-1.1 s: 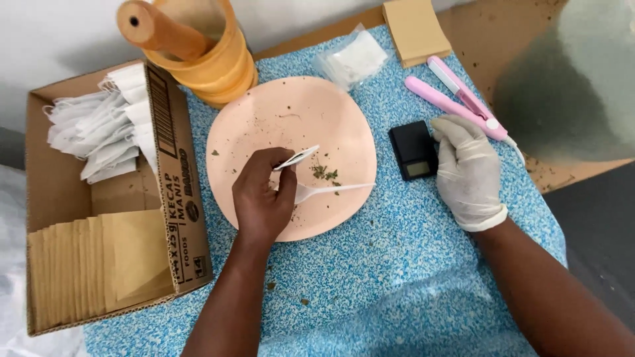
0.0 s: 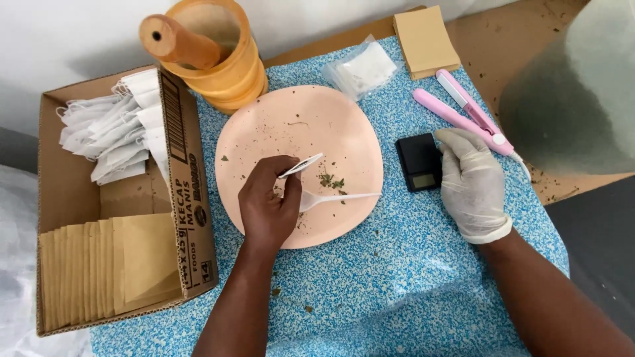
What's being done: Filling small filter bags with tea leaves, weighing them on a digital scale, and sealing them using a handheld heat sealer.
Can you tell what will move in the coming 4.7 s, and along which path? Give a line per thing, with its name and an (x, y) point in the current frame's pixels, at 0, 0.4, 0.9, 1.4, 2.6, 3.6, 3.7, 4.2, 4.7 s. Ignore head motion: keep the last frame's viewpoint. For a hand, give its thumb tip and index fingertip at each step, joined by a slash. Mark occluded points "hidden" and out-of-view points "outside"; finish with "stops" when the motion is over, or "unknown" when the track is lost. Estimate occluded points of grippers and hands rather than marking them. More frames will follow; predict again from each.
white filter bag with tea leaves: (301, 167) (300, 167) (300, 166) (293, 161) (288, 157) (295, 161) stops
left hand: (293, 170)/(295, 164) (291, 172)/(294, 165) (292, 170)/(295, 162) (288, 170)/(288, 159) (286, 170)/(283, 158) (288, 169)/(288, 160) stops
right hand: (446, 146)/(436, 131) (449, 147)/(439, 131) (446, 147)/(440, 130) (447, 146)/(437, 129) (440, 150)/(429, 138) (404, 180)/(414, 131) (403, 176)/(412, 129) (459, 164)/(438, 157) (460, 166)/(434, 161)

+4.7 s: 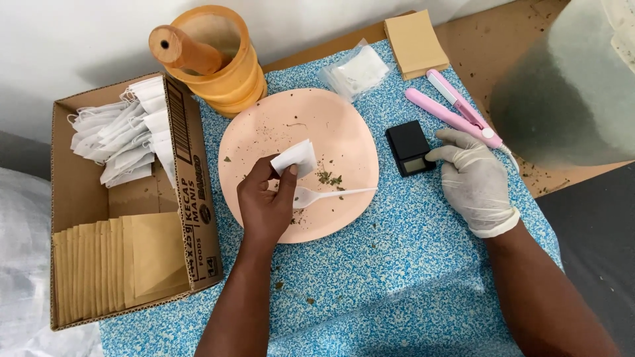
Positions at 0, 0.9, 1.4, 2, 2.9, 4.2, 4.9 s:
white filter bag with tea leaves: (295, 160) (355, 187) (419, 128) (411, 131) stops
left hand: (289, 168)/(289, 159) (351, 193)/(349, 182) (322, 178)/(321, 165) (317, 177)/(315, 162) (315, 176)/(313, 162) (310, 175)/(308, 161) (310, 174)/(309, 160)
right hand: (451, 161)/(427, 157) (367, 198)/(365, 167) (428, 147)/(432, 115) (425, 134)/(436, 109) (433, 130)/(436, 116) (443, 124)/(442, 112) (442, 126)/(439, 113)

